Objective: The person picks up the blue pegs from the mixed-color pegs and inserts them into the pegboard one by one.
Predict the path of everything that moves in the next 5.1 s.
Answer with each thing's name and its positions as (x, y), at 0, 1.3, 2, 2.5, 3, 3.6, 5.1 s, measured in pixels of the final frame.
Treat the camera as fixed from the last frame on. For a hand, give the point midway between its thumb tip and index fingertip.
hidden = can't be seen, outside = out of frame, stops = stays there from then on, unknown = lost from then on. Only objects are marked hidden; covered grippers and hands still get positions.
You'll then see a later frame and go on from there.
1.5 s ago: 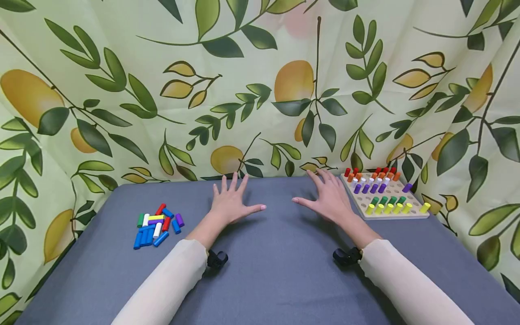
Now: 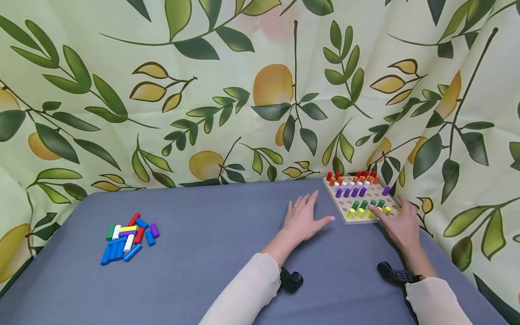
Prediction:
wooden pegboard with colored pegs: (363, 199) (347, 199) (330, 202) (307, 206) (271, 208) (235, 211) (234, 211)
left hand: (329, 204) (332, 214) (311, 220) (286, 224) (248, 227) (207, 233) (152, 237)
right hand: (394, 201) (375, 215) (357, 217) (334, 219) (297, 220) (259, 225) (259, 224)

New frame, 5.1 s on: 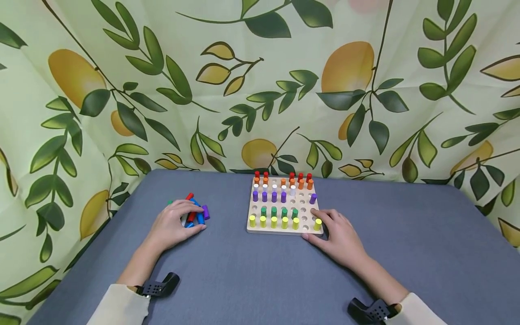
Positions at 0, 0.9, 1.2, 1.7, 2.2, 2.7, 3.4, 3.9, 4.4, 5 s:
blue peg: (201, 218) (214, 217) (231, 219) (239, 212) (240, 209) (236, 205) (245, 197) (252, 202) stops
left hand: (204, 220) (219, 218) (236, 221) (246, 213) (244, 209) (241, 205) (249, 197) (255, 201) stops

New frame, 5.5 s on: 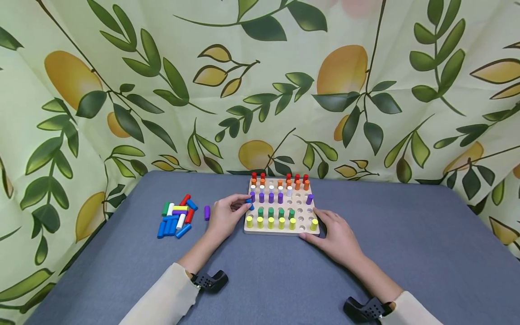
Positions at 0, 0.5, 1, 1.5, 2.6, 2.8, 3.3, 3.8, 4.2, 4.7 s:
blue peg: (193, 205) (193, 205) (193, 205) hidden (192, 203) (198, 204) (205, 198) (208, 196) (222, 189) (251, 181)
left hand: (252, 202) (254, 204) (248, 202) (210, 191) (201, 205) (207, 205) (214, 197) (212, 196) (225, 187) (254, 180)

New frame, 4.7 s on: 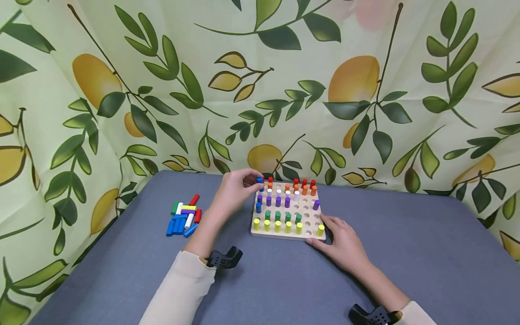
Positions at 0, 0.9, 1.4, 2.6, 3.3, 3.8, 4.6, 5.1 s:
blue peg: (260, 183) (267, 199) (267, 202) (268, 204) stops
left hand: (263, 183) (272, 199) (272, 203) (272, 206) (272, 207) (272, 204) (272, 208) (251, 204)

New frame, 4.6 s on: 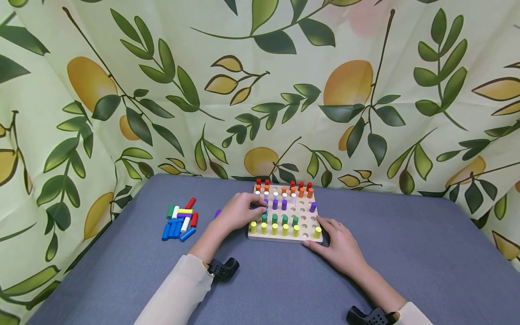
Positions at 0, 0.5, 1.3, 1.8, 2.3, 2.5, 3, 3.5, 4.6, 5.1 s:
blue peg: (188, 234) (188, 233) (189, 233) (201, 232) (232, 225) (243, 219) (247, 211) (246, 202) (269, 198) (271, 204)
left hand: (269, 210) (248, 207) (189, 232) (203, 233) (236, 227) (246, 220) (251, 212) (250, 203) (274, 196) (275, 203)

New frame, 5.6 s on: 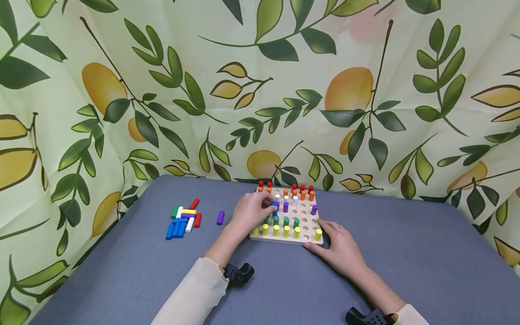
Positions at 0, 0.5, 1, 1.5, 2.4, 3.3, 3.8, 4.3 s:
left hand: (279, 207) (279, 209) (279, 210) (278, 208) (278, 210) (234, 198) (199, 211) (188, 229)

